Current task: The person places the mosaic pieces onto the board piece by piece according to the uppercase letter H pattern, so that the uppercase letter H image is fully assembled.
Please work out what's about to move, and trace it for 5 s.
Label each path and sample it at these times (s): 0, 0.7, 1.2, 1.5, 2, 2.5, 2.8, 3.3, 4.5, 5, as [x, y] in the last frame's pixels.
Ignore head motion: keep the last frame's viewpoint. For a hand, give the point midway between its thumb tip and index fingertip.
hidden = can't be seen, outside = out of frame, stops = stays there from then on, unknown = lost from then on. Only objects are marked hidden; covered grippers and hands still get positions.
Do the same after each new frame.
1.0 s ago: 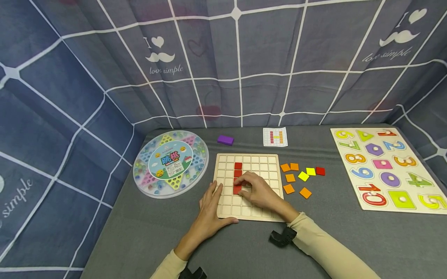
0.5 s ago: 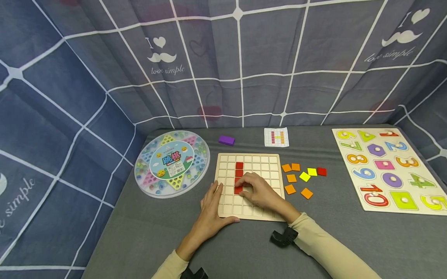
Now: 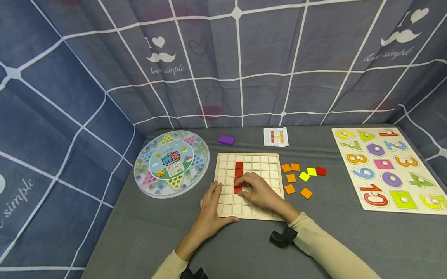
red square tile: [321, 171] [321, 171] [321, 171] [321, 171] [322, 171] [320, 172] [321, 172] [324, 171] [295, 170] [250, 189]
right hand: [235, 191] [249, 178] [292, 166] [314, 169] [321, 173] [320, 174] [320, 174] [324, 172] [295, 172] [247, 193]

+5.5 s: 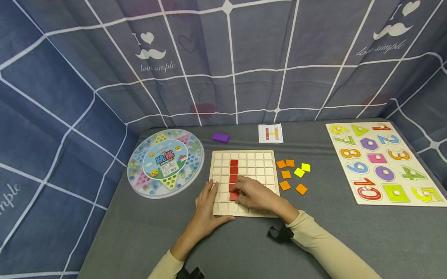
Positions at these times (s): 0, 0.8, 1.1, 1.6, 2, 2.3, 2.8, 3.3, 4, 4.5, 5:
right hand: [231, 199] [231, 201] [231, 202] [232, 198] [259, 181] [279, 173] [293, 173] [295, 172] stops

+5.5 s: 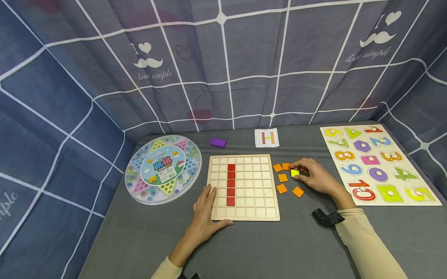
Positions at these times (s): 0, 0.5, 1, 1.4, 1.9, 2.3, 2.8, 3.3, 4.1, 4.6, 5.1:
yellow square tile: [295, 173] [291, 169] [260, 178] [241, 182] stops
right hand: [292, 173] [288, 170] [257, 180] [237, 183] [235, 185] [235, 185] [236, 186] [237, 186] [253, 179] [289, 168] [301, 168]

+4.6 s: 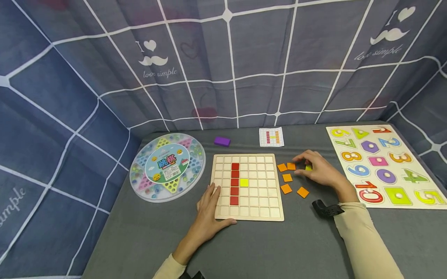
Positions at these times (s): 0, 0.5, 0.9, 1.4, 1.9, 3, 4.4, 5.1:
yellow square tile: [309, 168] [308, 167] [300, 170] [300, 169] [300, 169] [287, 170] [252, 182] [253, 182]
right hand: [294, 168] [307, 168] [300, 170] [300, 170] [300, 170] [285, 171] [249, 184] [250, 186]

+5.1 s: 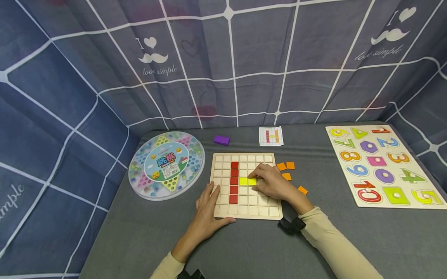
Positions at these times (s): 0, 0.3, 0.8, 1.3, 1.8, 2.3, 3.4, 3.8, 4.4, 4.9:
orange square tile: [281, 166] [281, 166] [281, 166] [281, 166] [281, 166] [281, 165] [281, 165] [277, 165] [262, 164] [261, 164]
right hand: [249, 185] [253, 184] [276, 168] [281, 167] [282, 166] [283, 166] [282, 166] [277, 166] [263, 164] [261, 164]

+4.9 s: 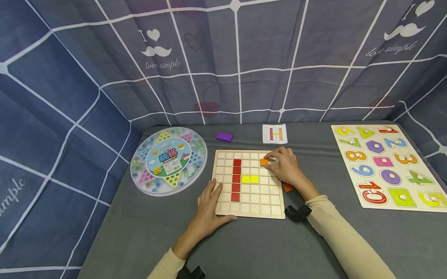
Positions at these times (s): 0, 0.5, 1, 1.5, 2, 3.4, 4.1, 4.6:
right hand: [264, 162] [264, 163] [264, 164] [271, 169] [281, 182] [288, 190] stops

